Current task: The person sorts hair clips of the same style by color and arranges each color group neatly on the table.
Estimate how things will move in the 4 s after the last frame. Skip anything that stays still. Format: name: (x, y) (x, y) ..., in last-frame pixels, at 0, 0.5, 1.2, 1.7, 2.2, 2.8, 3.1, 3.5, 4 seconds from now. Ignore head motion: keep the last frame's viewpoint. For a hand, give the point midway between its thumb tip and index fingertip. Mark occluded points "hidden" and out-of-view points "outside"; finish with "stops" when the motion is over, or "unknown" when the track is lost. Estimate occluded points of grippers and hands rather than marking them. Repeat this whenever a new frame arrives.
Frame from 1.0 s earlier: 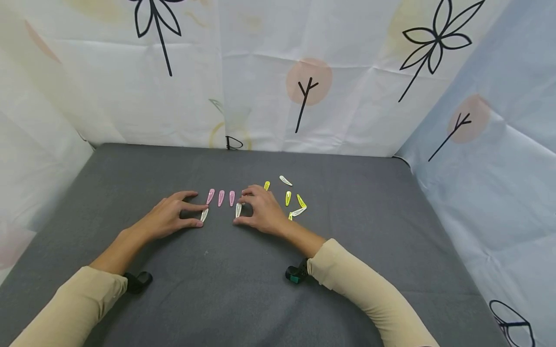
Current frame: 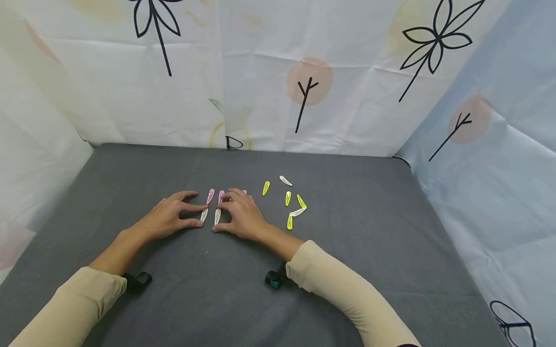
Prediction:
white hair clip: (297, 212) (297, 212) (297, 212) (297, 213) (299, 212) (299, 211) (299, 211) (289, 205) (255, 212)
right hand: (212, 220) (240, 219) (293, 212) (299, 215) (301, 221) (297, 213) (296, 213) (286, 208) (251, 215)

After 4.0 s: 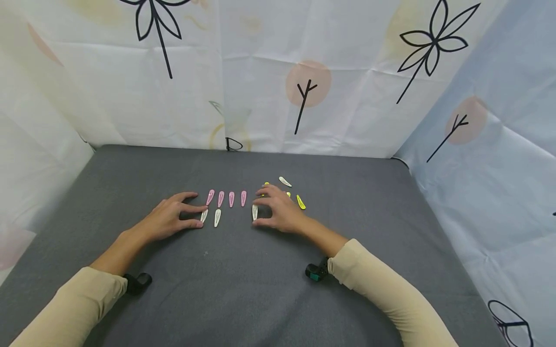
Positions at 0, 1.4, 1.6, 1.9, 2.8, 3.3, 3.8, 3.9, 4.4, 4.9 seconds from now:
white hair clip: (255, 212) (230, 219) stops
white hair clip: (285, 181) (285, 181) (285, 181) (285, 181) (284, 182) (285, 182) (285, 182) (285, 182) (275, 187) (253, 210)
right hand: (251, 216) (246, 205) (266, 192) (286, 181) (288, 182) (284, 182) (283, 182) (283, 182) (273, 190) (250, 213)

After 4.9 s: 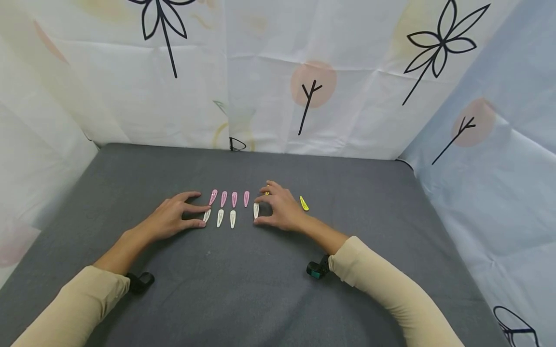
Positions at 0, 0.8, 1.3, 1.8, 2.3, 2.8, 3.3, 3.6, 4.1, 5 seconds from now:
white hair clip: (256, 210) (244, 219) stops
right hand: (253, 214) (240, 222) (241, 221) (268, 209) (299, 204) (307, 203) (309, 196) (307, 195) (303, 203) (301, 204)

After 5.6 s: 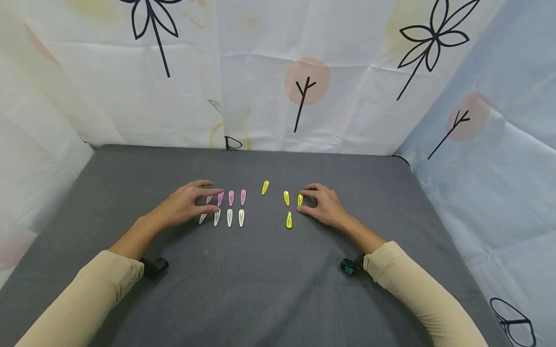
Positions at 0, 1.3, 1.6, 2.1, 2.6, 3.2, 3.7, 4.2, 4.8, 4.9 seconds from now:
yellow hair clip: (265, 187) (266, 187) (265, 188) (263, 190) (251, 197) (254, 214) (255, 218) stops
left hand: (218, 201) (266, 189) (266, 189) (264, 192) (251, 202) (253, 218) stops

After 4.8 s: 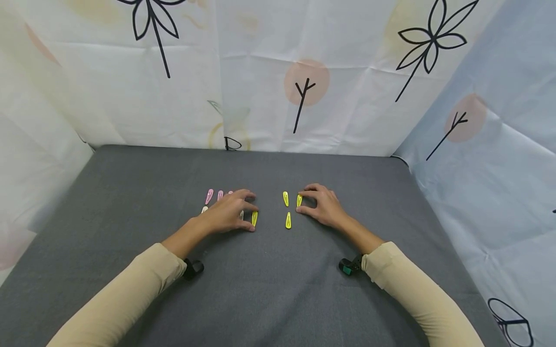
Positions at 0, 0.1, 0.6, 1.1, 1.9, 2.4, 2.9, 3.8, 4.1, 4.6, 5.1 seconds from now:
yellow hair clip: (300, 201) (300, 202) (300, 201) (299, 201) (293, 203) (273, 217) (268, 220) stops
right hand: (297, 203) (297, 203) (297, 203) (297, 203) (290, 206) (270, 219) (264, 223) (279, 203) stops

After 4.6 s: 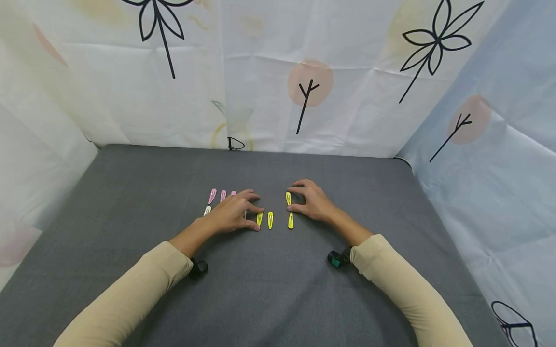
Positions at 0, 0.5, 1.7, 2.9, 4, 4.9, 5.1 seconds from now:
yellow hair clip: (288, 199) (288, 200) (282, 219) stops
right hand: (287, 200) (286, 202) (279, 221) (291, 223) (295, 216) (289, 217) (285, 221)

